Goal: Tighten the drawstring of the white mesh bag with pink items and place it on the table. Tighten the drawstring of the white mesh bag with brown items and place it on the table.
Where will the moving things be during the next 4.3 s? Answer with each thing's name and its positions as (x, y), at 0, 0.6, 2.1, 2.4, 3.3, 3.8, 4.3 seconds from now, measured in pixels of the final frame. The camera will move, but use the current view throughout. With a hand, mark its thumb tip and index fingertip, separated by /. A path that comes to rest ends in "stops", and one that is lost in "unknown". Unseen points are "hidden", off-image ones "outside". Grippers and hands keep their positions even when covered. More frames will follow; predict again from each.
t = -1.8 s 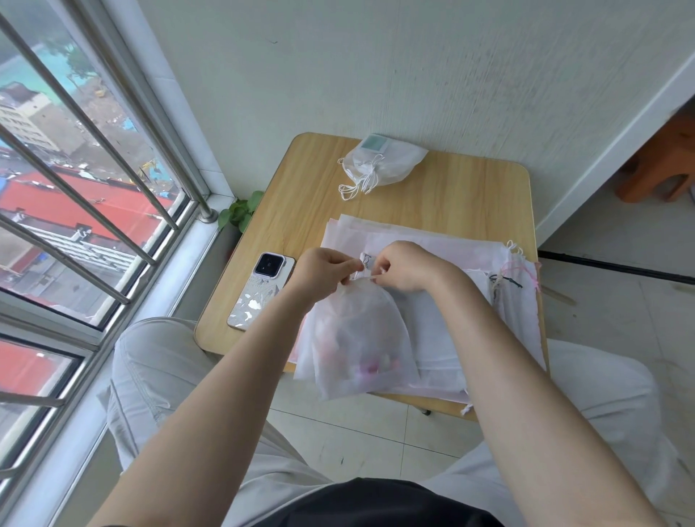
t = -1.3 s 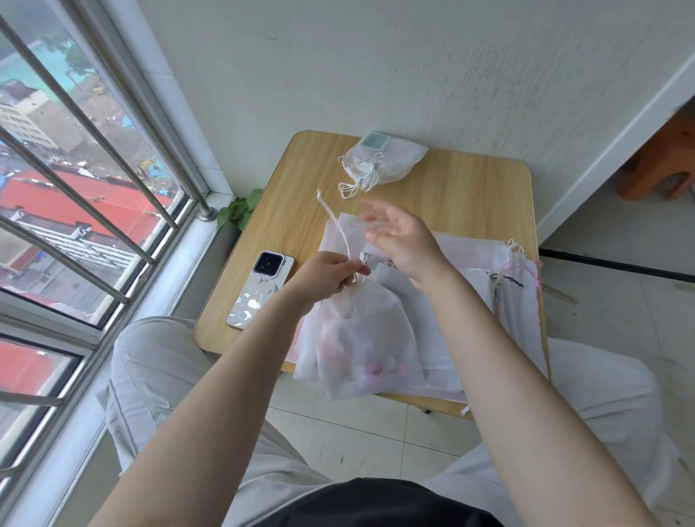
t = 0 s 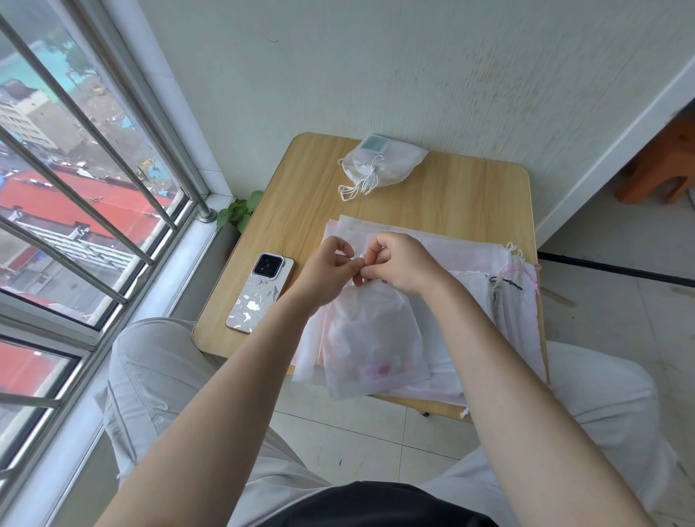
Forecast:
white mesh bag with pink items: (371, 338) (373, 337) (367, 331) (367, 327) (379, 240) (384, 154) (385, 161)
white mesh bag with brown items: hidden hidden hidden hidden (413, 325) (413, 325) (402, 315)
left hand: (362, 259)/(351, 258) (365, 275)/(359, 268) (371, 270)/(363, 272) (352, 265)/(346, 276) (369, 200)/(356, 205) (372, 198)/(372, 203) (384, 266)/(382, 264)
right hand: (365, 274)/(370, 265) (365, 269)/(368, 263) (370, 270)/(365, 276) (382, 269)/(379, 266) (404, 199)/(406, 210) (394, 172)/(391, 181) (417, 260)/(399, 259)

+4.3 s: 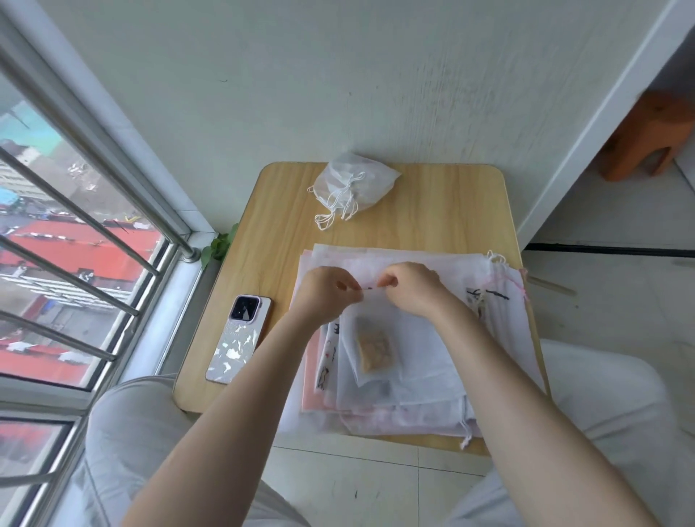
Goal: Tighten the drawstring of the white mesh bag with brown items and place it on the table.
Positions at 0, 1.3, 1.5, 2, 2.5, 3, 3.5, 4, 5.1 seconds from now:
white mesh bag with brown items: (389, 342) (340, 359) (339, 361) (345, 358) (353, 361) (356, 376) (355, 370) (349, 382) (352, 389)
left hand: (360, 295)/(358, 293) (265, 275)/(272, 280) (263, 279)/(265, 285) (266, 288)/(264, 289) (263, 289)/(268, 288) (277, 297)/(281, 312) (289, 284)/(287, 304) (319, 282)/(332, 286) (344, 296)/(353, 305)
right hand: (394, 284)/(377, 284) (326, 285)/(335, 290) (351, 270)/(364, 291) (367, 289)/(367, 297) (407, 245)/(410, 268) (408, 243)/(411, 266) (371, 267)/(376, 294) (334, 300)/(337, 318) (352, 305)/(358, 316)

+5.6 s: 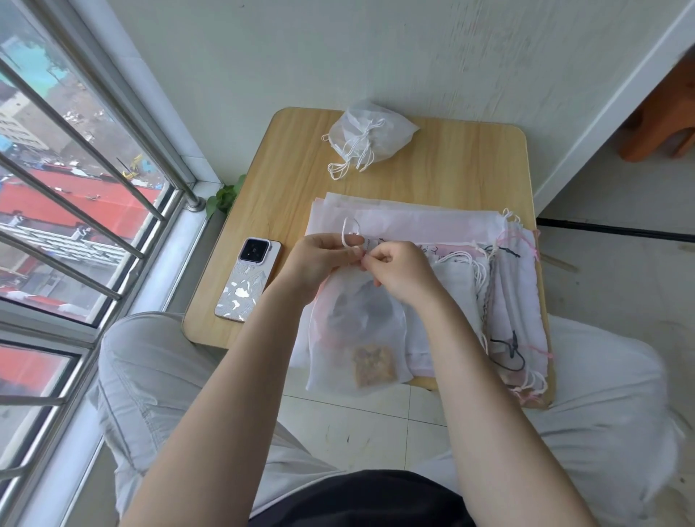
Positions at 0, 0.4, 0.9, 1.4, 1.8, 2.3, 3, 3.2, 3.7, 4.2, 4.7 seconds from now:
left hand: (360, 255)/(361, 247) (360, 260)/(362, 250) (356, 254)/(352, 251) (348, 260)/(346, 259) (326, 254)/(324, 258) (310, 249)/(293, 208) (344, 238)/(353, 248) (346, 238)/(354, 243) (360, 255)/(335, 271) (345, 244)/(347, 261) (341, 243)/(345, 246)
right hand: (364, 257)/(364, 270) (372, 251)/(362, 245) (358, 262)/(353, 259) (391, 227)/(403, 237) (393, 224)/(409, 238) (352, 264)/(361, 261) (352, 265)/(366, 262) (349, 265)/(357, 261) (361, 212)/(352, 202) (349, 249)/(346, 240) (355, 247)/(358, 243)

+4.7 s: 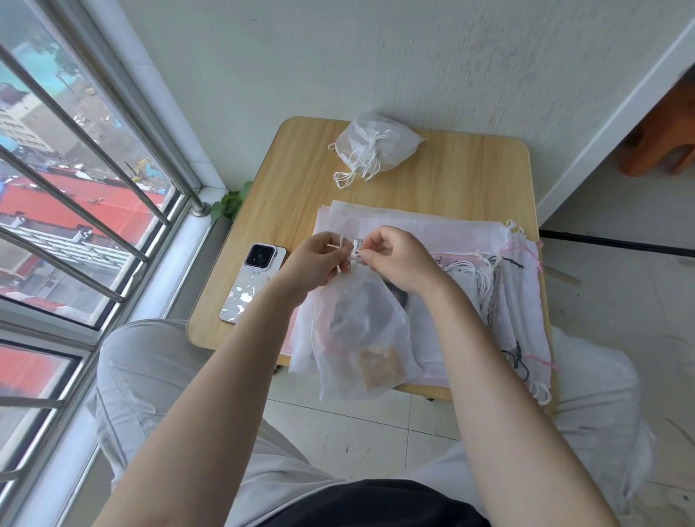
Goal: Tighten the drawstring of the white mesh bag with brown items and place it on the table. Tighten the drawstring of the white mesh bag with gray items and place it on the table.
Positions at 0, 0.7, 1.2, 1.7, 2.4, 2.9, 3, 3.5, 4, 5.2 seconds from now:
white mesh bag with brown items: (362, 332) (364, 334) (363, 330) (363, 325) (357, 322) (364, 315) (365, 317) (366, 281) (368, 125) (367, 144)
white mesh bag with gray items: (421, 331) (421, 331) (421, 331) (421, 331) (421, 331) (421, 331) (421, 331) (421, 331) (421, 331) (408, 321)
left hand: (347, 249)/(351, 252) (360, 249)/(354, 261) (363, 257)/(357, 265) (362, 248)/(358, 247) (358, 249)/(354, 251) (348, 245)/(331, 257) (347, 250)/(334, 266) (378, 242)/(365, 217) (344, 121)/(345, 133) (391, 272)/(378, 263)
right hand: (361, 254)/(364, 250) (360, 258)/(368, 252) (364, 254)/(360, 251) (371, 249)/(369, 261) (363, 255)/(365, 257) (374, 251)/(381, 259) (382, 249)/(391, 256) (373, 205)/(380, 205) (388, 118)/(385, 108) (391, 231)/(393, 241)

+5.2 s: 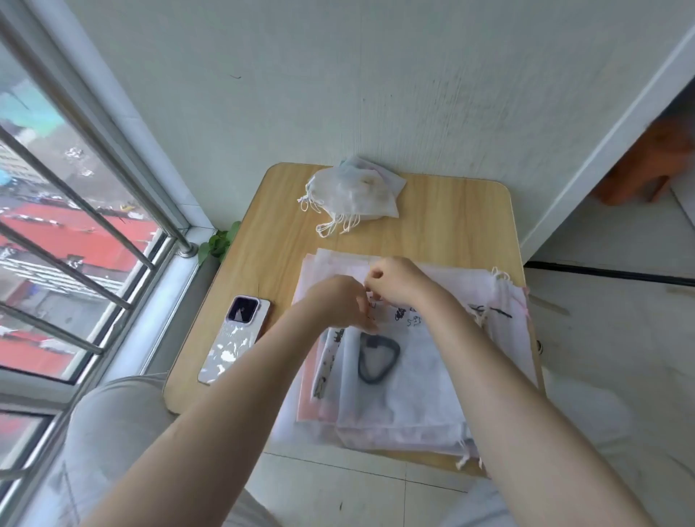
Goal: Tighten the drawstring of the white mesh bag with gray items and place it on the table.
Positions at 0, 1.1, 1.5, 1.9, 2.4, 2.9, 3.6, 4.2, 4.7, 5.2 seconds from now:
white mesh bag with gray items: (397, 375) (351, 355) (344, 368) (360, 370) (368, 383) (366, 375) (373, 391) (374, 377) stops
left hand: (376, 327)/(364, 316) (311, 267)/(314, 298) (275, 276)/(293, 278) (261, 285)/(281, 285) (278, 267)/(293, 285) (306, 292)/(306, 333) (364, 314)/(354, 331) (345, 294)/(344, 301) (342, 310)/(346, 299) (339, 301)/(332, 299)
right hand: (375, 283)/(378, 294) (335, 288)/(336, 291) (325, 298)/(350, 308) (382, 283)/(395, 297) (376, 279)/(388, 291) (359, 289)/(366, 316) (345, 269)/(343, 276) (341, 306)/(352, 311) (357, 294)/(353, 307) (341, 314)/(339, 312)

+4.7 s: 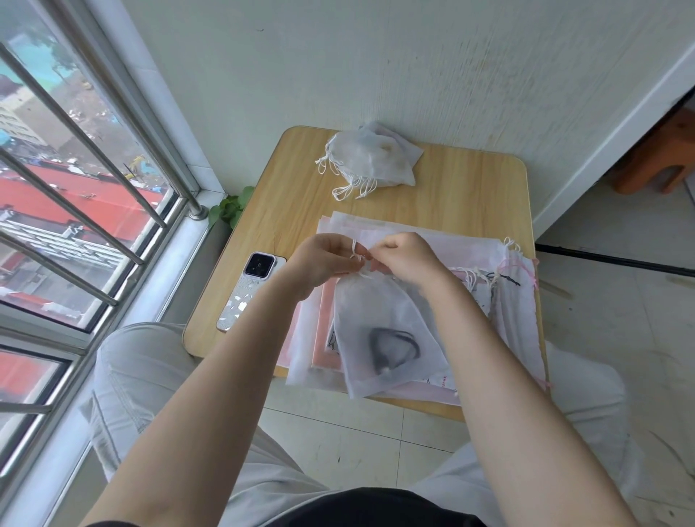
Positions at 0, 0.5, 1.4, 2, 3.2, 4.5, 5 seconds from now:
left hand: (359, 267)/(363, 257) (357, 259)/(350, 256) (341, 256)/(341, 263) (352, 259)/(356, 244) (360, 253)/(370, 259) (359, 256)/(361, 265) (359, 255)/(355, 260)
right hand: (374, 252)/(369, 265) (357, 271)/(356, 269) (398, 214)/(409, 234) (362, 259)/(367, 253) (367, 276)/(377, 274) (372, 263)/(377, 261) (371, 258)/(378, 250)

